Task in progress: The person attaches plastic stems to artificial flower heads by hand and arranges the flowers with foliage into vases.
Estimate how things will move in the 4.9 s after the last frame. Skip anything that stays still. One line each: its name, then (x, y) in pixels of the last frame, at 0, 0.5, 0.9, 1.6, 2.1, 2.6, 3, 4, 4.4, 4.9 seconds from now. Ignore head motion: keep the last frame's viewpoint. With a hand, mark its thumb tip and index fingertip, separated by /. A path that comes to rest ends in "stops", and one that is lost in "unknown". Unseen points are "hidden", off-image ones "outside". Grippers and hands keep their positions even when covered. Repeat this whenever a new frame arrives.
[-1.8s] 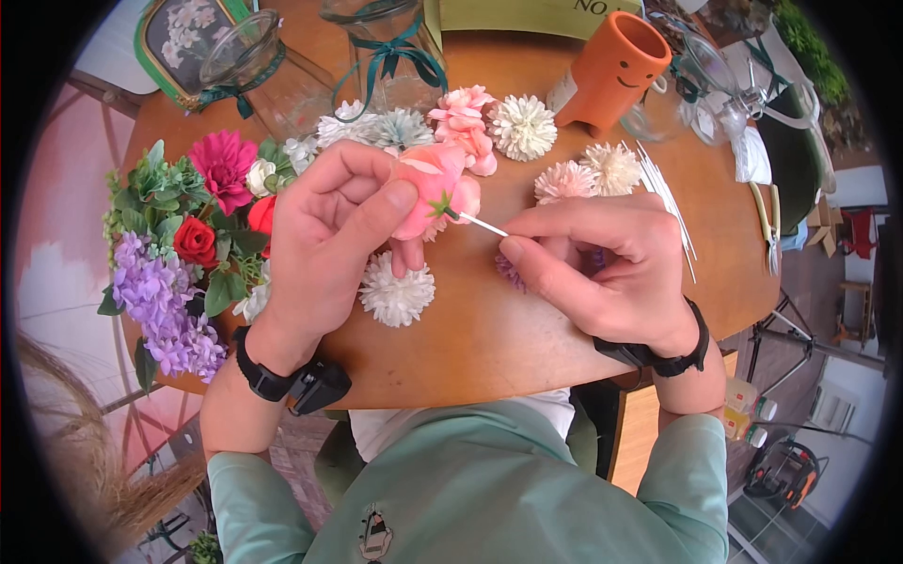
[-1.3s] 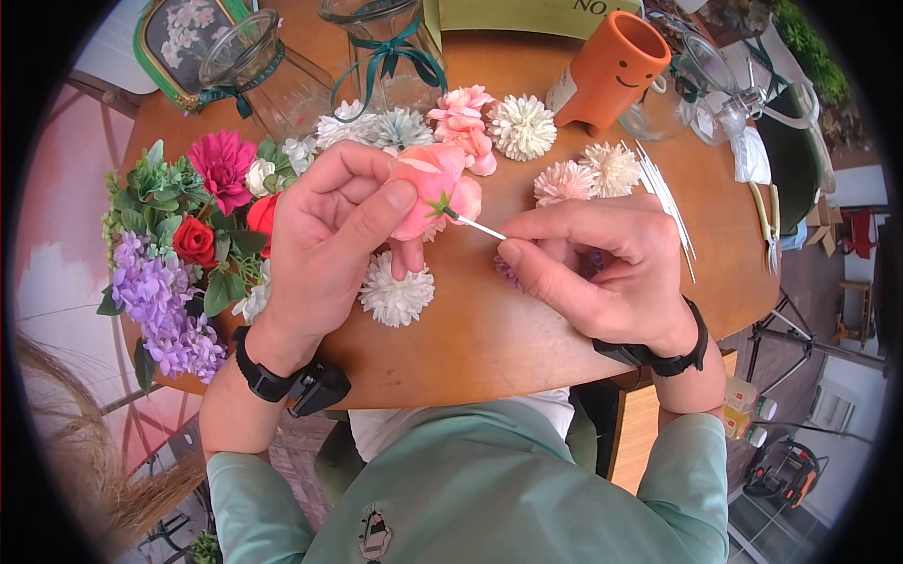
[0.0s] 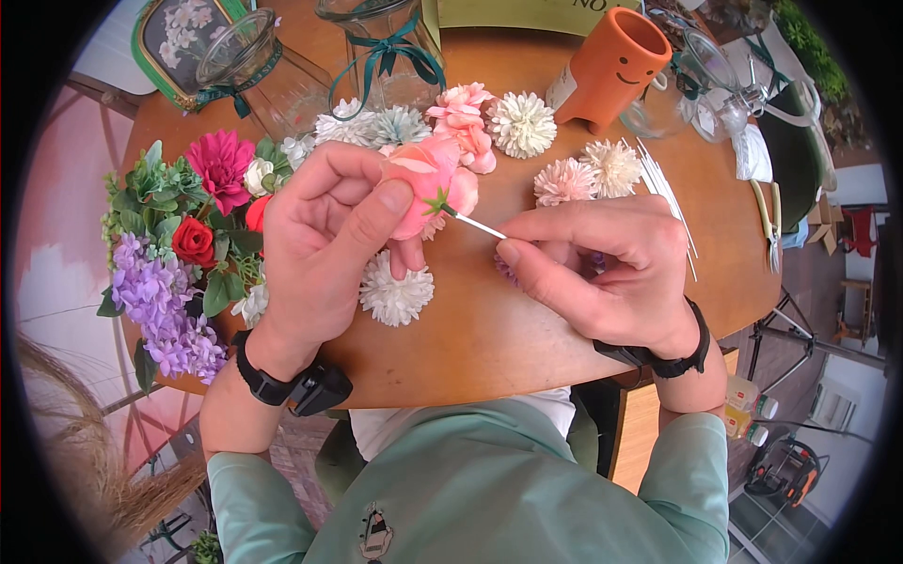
pink rose head: (429, 185) (424, 181) (427, 184) (433, 188) (431, 187) (445, 205) (511, 332) (503, 294) stops
white plastic stem: (492, 231) (490, 229) (484, 231) (480, 229) (497, 234) (489, 241) (517, 259) (570, 296) stops
white pompom flower head: (397, 290) (397, 290) (397, 290) (397, 290) (397, 290) (397, 290) (397, 290) (426, 285) (416, 272) (387, 208)
left hand: (392, 187)/(397, 182) (401, 208)/(393, 188) (406, 214)/(398, 194) (405, 223)/(400, 202) (409, 213)/(400, 185) (442, 243)/(424, 207) (409, 288)/(405, 245) (414, 299)/(423, 263) (426, 279)/(433, 242) (423, 219)/(412, 173)
right hand: (516, 251)/(513, 243) (513, 250)/(508, 237) (507, 254)/(500, 242) (498, 242)/(494, 252) (498, 250)/(496, 240) (508, 255)/(509, 253) (569, 348)/(590, 339) (665, 201)/(676, 196) (677, 199)/(684, 199) (686, 179)/(684, 178)

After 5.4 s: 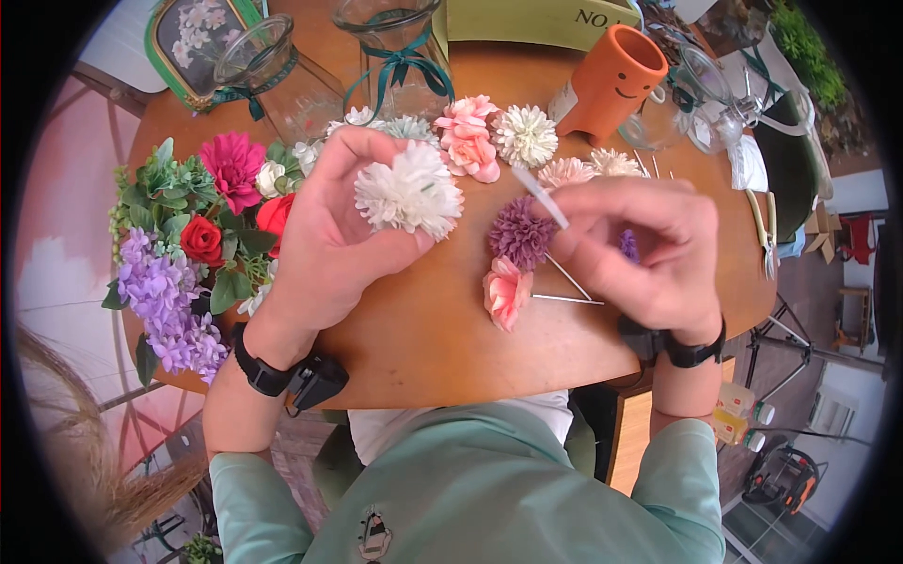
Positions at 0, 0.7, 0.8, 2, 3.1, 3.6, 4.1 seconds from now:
pink rose head: (506, 292) (506, 292) (506, 292) (506, 292) (506, 292) (506, 292) (514, 252)
white pompom flower head: (409, 193) (419, 208) (421, 211) (453, 191) (469, 223) (572, 200) (500, 311)
white plastic stem: (545, 200) (484, 232) (484, 232) (490, 226) hidden hidden hidden
mauve pompom flower with stem: (522, 233) (522, 233) (522, 233) (522, 233) (522, 233) (522, 233) (527, 200)
left hand: (419, 237)/(401, 156) (377, 192)/(413, 155) (384, 193)/(418, 158) (434, 237)/(410, 169) (412, 252)/(436, 220) (404, 218)/(425, 163) (407, 238)/(439, 195)
right hand: (567, 235)/(552, 205) (516, 253)/(501, 239) (514, 253)/(499, 240) (499, 248)/(492, 229) (493, 257)/(483, 261) (586, 242)/(576, 226) (553, 322)/(571, 319)

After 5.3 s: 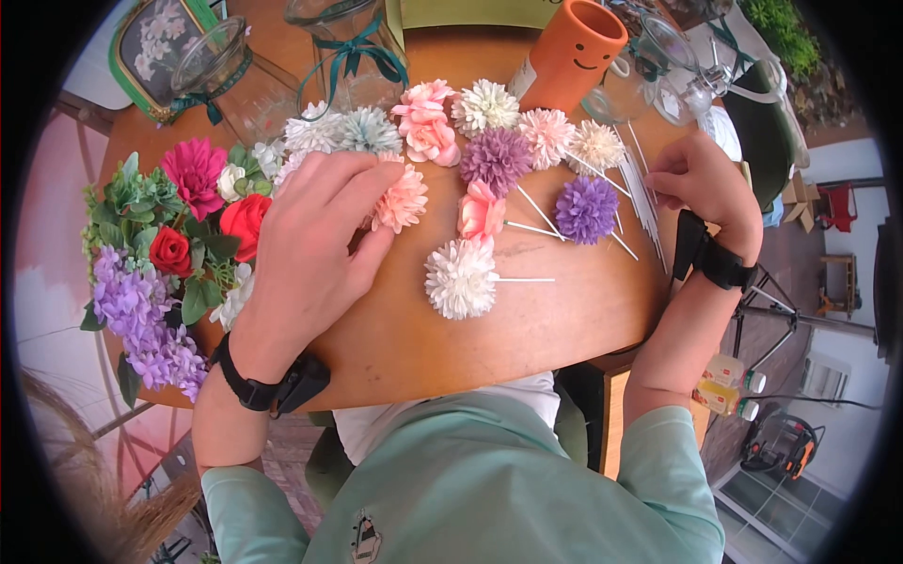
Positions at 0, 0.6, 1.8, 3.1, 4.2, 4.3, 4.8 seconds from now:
peach pompom flower head: (395, 196) (380, 162) (384, 179) (397, 202) (415, 193) (421, 188) (424, 198)
white plastic stem: hidden (579, 148) (451, 200) (436, 220) hidden hidden hidden
left hand: (370, 225)/(393, 173) (371, 192)/(368, 121) (385, 191)/(376, 152) (367, 218)/(385, 180) (399, 230)/(377, 156) (401, 232)/(383, 162) (382, 232)/(389, 189)
right hand: (651, 184)/(657, 186) (579, 186)/(559, 165) (463, 240)/(449, 215) (460, 237)/(451, 230) (458, 228)/(450, 222) (456, 228)/(455, 229) (449, 228)/(462, 239)

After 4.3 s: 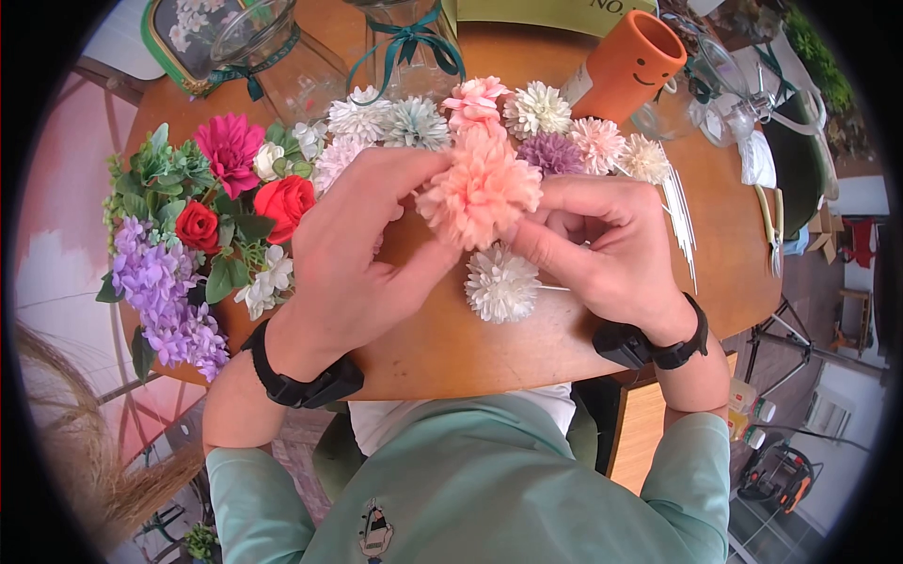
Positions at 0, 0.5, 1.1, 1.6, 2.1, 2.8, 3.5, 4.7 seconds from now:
peach pompom flower head: (478, 189) (481, 200) (484, 218) (538, 186) (539, 251) (538, 267) stops
blue-grey pompom flower head: (416, 123) (416, 123) (416, 123) (416, 123) (416, 123) (438, 168) (437, 159) (423, 138)
left hand: (451, 231)/(444, 159) (432, 229)/(447, 187) (421, 230)/(442, 208) (404, 213)/(426, 166) (385, 207)/(409, 167) (414, 199)/(432, 155) (410, 186)/(426, 146) (401, 161)/(403, 113)
right hand: (510, 233)/(509, 234) (503, 233)/(515, 245) (502, 246)/(525, 261) (548, 223)/(544, 216) (585, 262)/(580, 254) (690, 187)/(702, 183) (692, 204)/(696, 205) (517, 211)/(511, 199)

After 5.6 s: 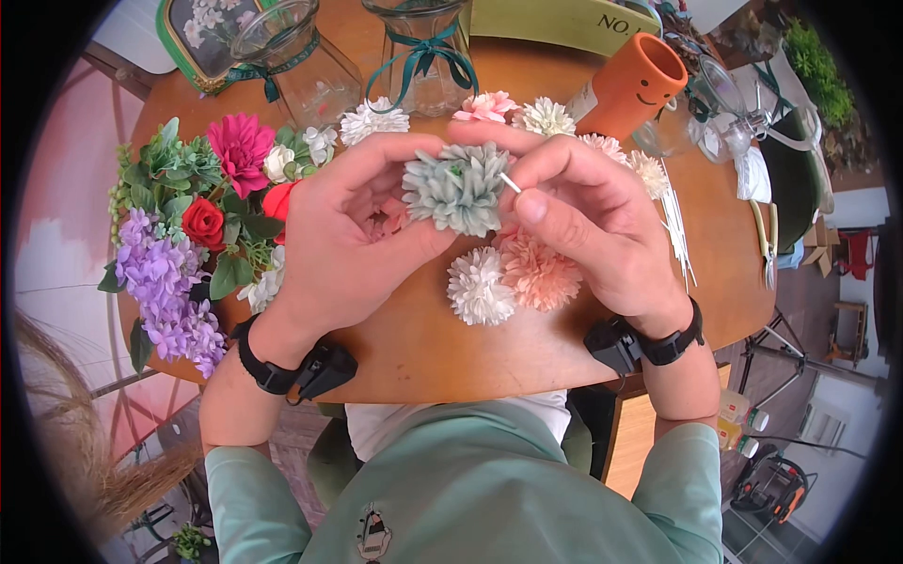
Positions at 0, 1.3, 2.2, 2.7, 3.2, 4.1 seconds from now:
white plastic stem: (511, 183) (486, 210) (483, 212) hidden hidden (487, 207)
left hand: (445, 230)/(446, 150) (419, 209)/(431, 163) (407, 213)/(429, 168) (413, 225)/(441, 189) (429, 218)/(425, 161) (422, 208)/(417, 166)
right hand: (530, 199)/(515, 201) (503, 233)/(495, 219) (504, 235)/(494, 225) (503, 222)/(494, 216) (504, 217)/(495, 209) (494, 225)/(487, 213)

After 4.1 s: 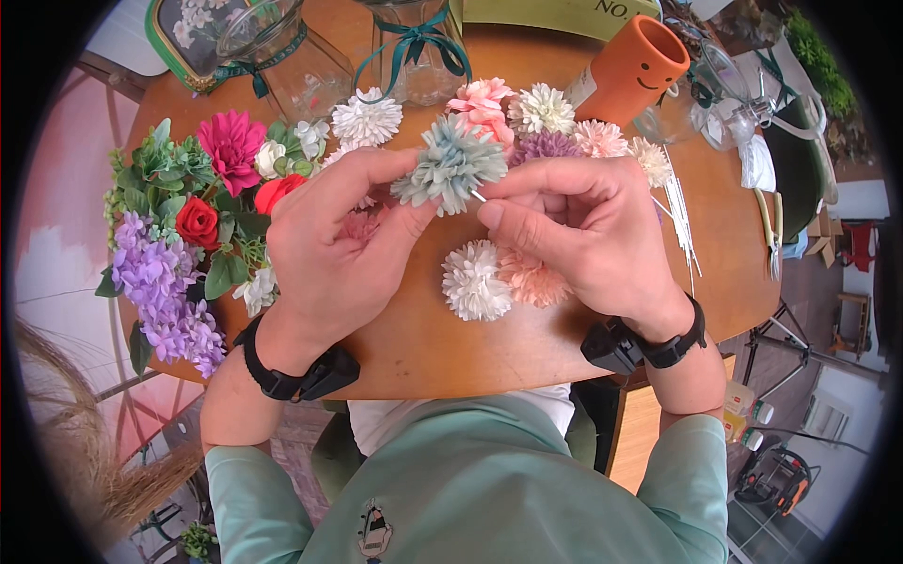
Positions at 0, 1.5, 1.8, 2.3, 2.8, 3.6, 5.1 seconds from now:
blue-grey pompom flower head: (451, 165) (547, 81) (612, 143) (589, 207) (589, 207) (589, 207) hidden
white plastic stem: (480, 197) hidden hidden (618, 263) (618, 263) (618, 263) hidden
pink rose head: hidden (406, 192) (406, 192) (428, 189) (452, 180) (452, 186) (442, 153)
white plastic stem: hidden hidden hidden hidden hidden (721, 200) (529, 206)
left hand: (415, 199)/(408, 156) (364, 150)/(376, 95) (388, 212)/(422, 164) (404, 197)/(424, 159) (418, 195)/(434, 152) (415, 210)/(440, 189) (435, 191)/(441, 132)
right hand: (489, 216)/(482, 203) (576, 148)/(564, 129) (652, 167)/(649, 149) (672, 201)/(673, 192) (679, 223)/(690, 218) (718, 182)/(711, 177) (507, 210)/(480, 175)

